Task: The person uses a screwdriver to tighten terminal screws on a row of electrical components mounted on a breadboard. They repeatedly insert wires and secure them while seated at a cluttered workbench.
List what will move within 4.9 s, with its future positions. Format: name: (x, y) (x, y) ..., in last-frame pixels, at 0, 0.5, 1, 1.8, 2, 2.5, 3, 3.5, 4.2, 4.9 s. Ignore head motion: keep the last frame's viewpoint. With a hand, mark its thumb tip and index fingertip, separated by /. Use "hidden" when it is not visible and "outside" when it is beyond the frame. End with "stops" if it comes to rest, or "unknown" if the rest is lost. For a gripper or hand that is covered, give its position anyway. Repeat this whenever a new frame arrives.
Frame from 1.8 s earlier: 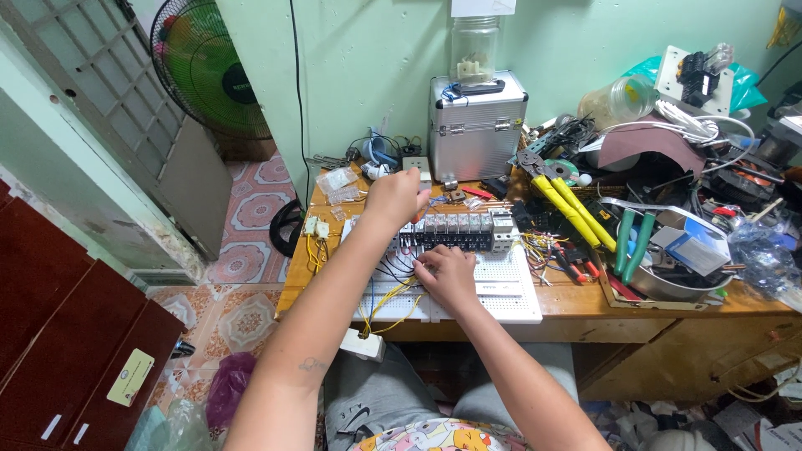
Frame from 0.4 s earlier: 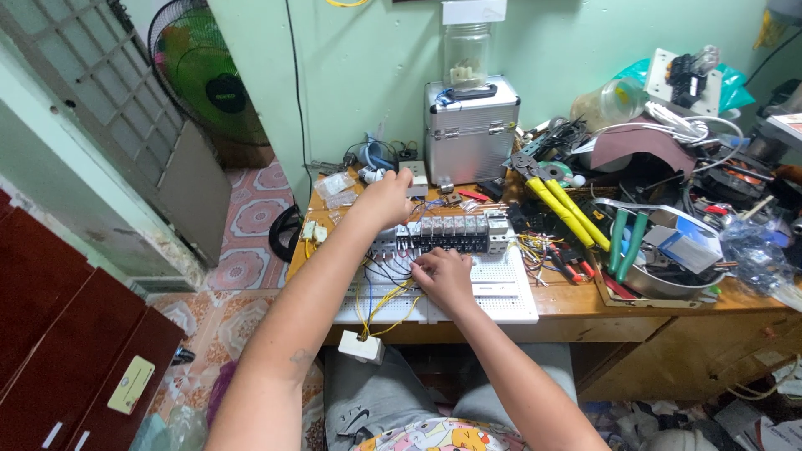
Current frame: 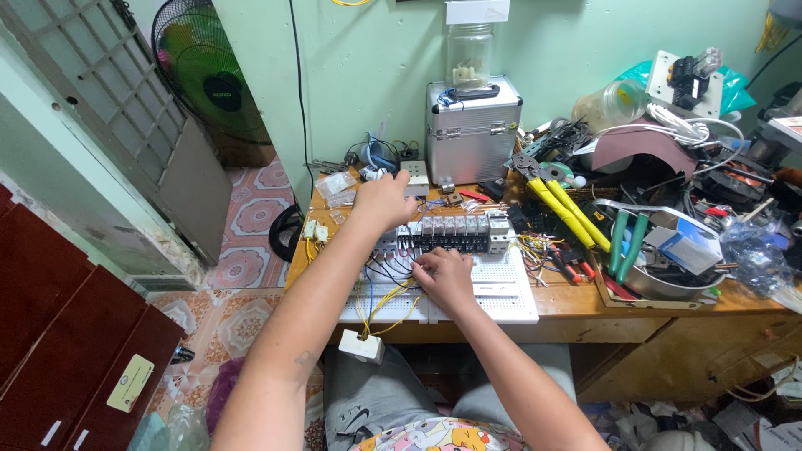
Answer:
orange and blue screwdriver: (410, 200) (416, 201) (419, 200) (419, 200) (411, 205) (411, 205) (362, 222) (336, 246) stops
left hand: (413, 199)/(403, 185) (422, 196)/(407, 186) (426, 199)/(412, 190) (416, 202)/(420, 174) (420, 197)/(400, 194) (421, 202)/(414, 177) (359, 209)/(350, 209) (334, 247)/(322, 255) (320, 250)/(319, 250) (325, 253)/(320, 251)

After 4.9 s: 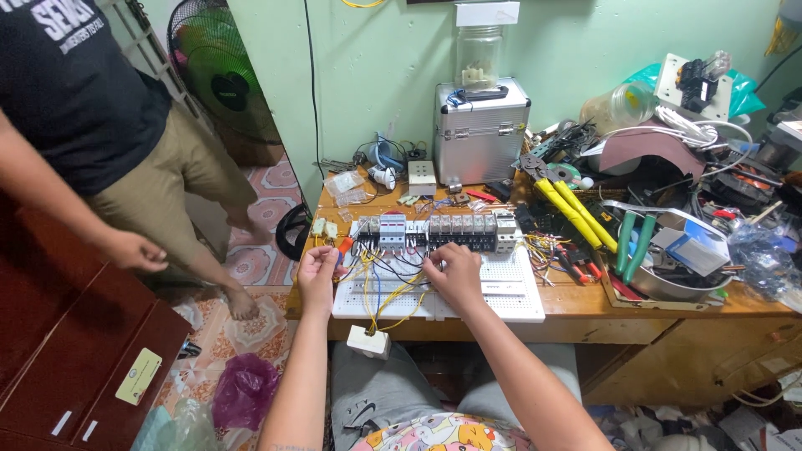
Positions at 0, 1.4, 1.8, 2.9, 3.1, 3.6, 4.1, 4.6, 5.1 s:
orange and blue screwdriver: (345, 247) (344, 247) (339, 247) (402, 209) (408, 209) (412, 205) (427, 214) (422, 206) (424, 206)
left hand: (334, 250)/(329, 248) (335, 251)/(329, 249) (335, 250)/(328, 248) (402, 203)/(397, 184) (410, 204)/(410, 184) (418, 200)/(420, 179) (433, 217)/(441, 200) (427, 199)/(419, 194) (433, 223)/(445, 199)
right hand: (423, 258)/(429, 264) (424, 261)/(435, 270) (421, 268)/(414, 255) stops

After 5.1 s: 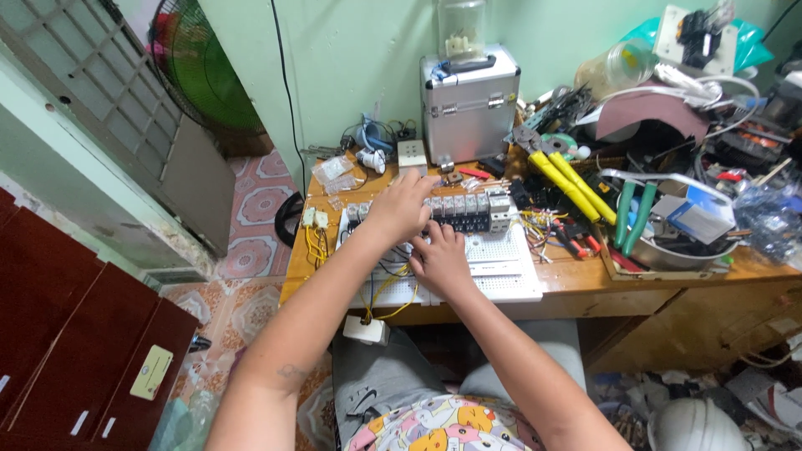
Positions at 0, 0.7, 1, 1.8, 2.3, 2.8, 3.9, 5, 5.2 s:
left hand: (423, 206)/(435, 179) (417, 185)/(400, 180) (411, 182)/(403, 173) (413, 187)/(407, 174) (395, 188)/(390, 182) (409, 188)/(403, 177) (422, 187)/(412, 177) (411, 190)/(393, 177) (404, 193)/(405, 166)

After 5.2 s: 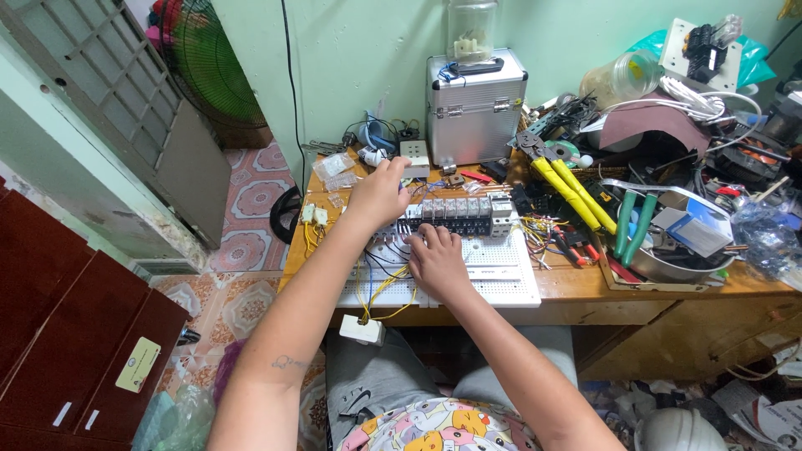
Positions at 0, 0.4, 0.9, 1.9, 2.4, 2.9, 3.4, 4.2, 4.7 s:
orange and blue screwdriver: (403, 187) (407, 186) (408, 188) (391, 196) (324, 236) (294, 248) (296, 254) (391, 233) (402, 240)
left hand: (405, 193)/(408, 165) (407, 191)/(409, 160) (409, 193)/(411, 162) (404, 192)/(396, 173) (317, 243)/(308, 240) (285, 259)/(270, 258) (278, 259)/(267, 254) (390, 243)/(384, 230) (410, 254)/(408, 241)

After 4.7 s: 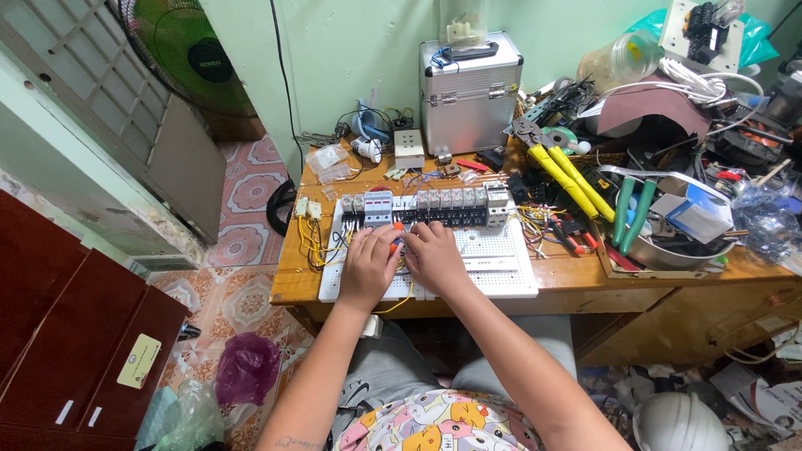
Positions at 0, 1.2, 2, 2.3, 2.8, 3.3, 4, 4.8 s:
orange and blue screwdriver: (396, 233) (394, 235) (395, 228) (392, 226) (384, 220) (383, 205) (409, 182) (409, 175)
left hand: (404, 247)/(402, 234) (401, 242)/(397, 228) (395, 238)/(397, 225) (392, 234)/(395, 223) (384, 226)/(381, 215) (386, 205)/(380, 188) (410, 183)/(415, 161) (410, 165)/(398, 161)

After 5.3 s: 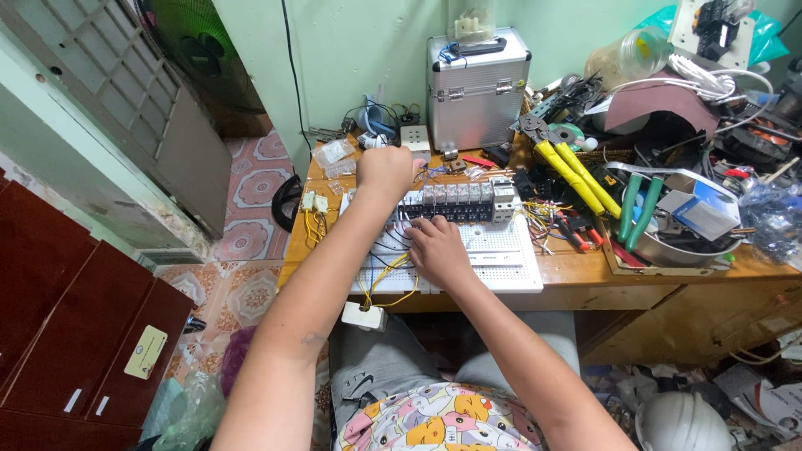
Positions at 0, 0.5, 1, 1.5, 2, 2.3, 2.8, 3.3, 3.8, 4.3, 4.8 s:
orange and blue screwdriver: (415, 169) (415, 168) (415, 168) (406, 175) (397, 183) (392, 188) (400, 187) (400, 186) (401, 184) (324, 236) (309, 245)
left hand: (417, 165)/(397, 167) (418, 174)/(407, 164) (414, 173)/(416, 147) (416, 166)/(405, 136) (409, 172)/(398, 139) (397, 172)/(375, 169) (409, 165)/(393, 160) (426, 170)/(419, 160) (412, 182)/(408, 159) (306, 238)/(302, 230) (284, 251)/(281, 244)
right hand: (414, 245)/(406, 234) (413, 244)/(407, 235) (412, 244)/(405, 233) (412, 243)/(406, 233) (413, 243)/(408, 234) (414, 244)/(408, 233) (414, 246)/(407, 231) (413, 245)/(405, 228) (414, 245)/(406, 229) (415, 244)/(410, 218) (432, 229)/(429, 206)

